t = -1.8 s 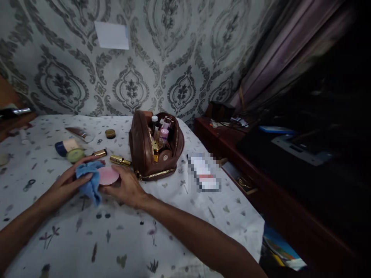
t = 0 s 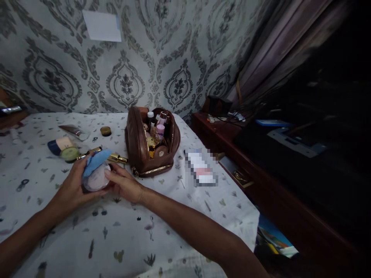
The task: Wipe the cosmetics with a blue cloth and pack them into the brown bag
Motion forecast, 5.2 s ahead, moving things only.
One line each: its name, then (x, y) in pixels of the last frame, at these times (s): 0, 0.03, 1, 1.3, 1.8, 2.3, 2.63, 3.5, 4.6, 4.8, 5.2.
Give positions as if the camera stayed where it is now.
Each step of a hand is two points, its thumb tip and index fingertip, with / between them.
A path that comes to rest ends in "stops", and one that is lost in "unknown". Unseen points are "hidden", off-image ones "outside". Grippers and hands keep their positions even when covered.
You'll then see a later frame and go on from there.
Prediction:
blue cloth: (96, 161) (96, 161) (95, 167) (90, 171) (82, 174) (85, 175) (83, 174) (83, 164) (76, 164) stops
round pink compact: (98, 178) (98, 178) (107, 169) (101, 175) (97, 177) (103, 172) (105, 168) (95, 178) (102, 167) (106, 164) (102, 163)
right hand: (104, 171)/(98, 166) (104, 170)/(98, 166) (106, 165)/(106, 158) (98, 176)/(100, 159) (98, 180)/(95, 160) (100, 172)/(101, 161) (107, 164)/(106, 159) (100, 169)/(101, 164) (104, 166)/(103, 161) (104, 166)/(106, 157) (109, 161)/(109, 159)

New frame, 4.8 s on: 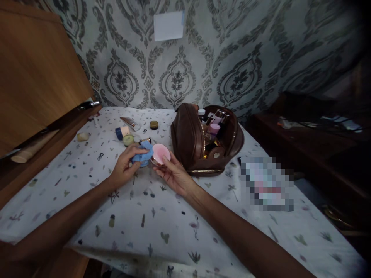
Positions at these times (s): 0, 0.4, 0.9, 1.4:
left hand: (143, 159)/(149, 153) (141, 156)/(146, 151) (143, 158)/(149, 152) (140, 154)/(145, 147)
right hand: (161, 156)/(160, 149) (165, 153)/(163, 151) (158, 162)/(157, 151) (157, 165)/(158, 149)

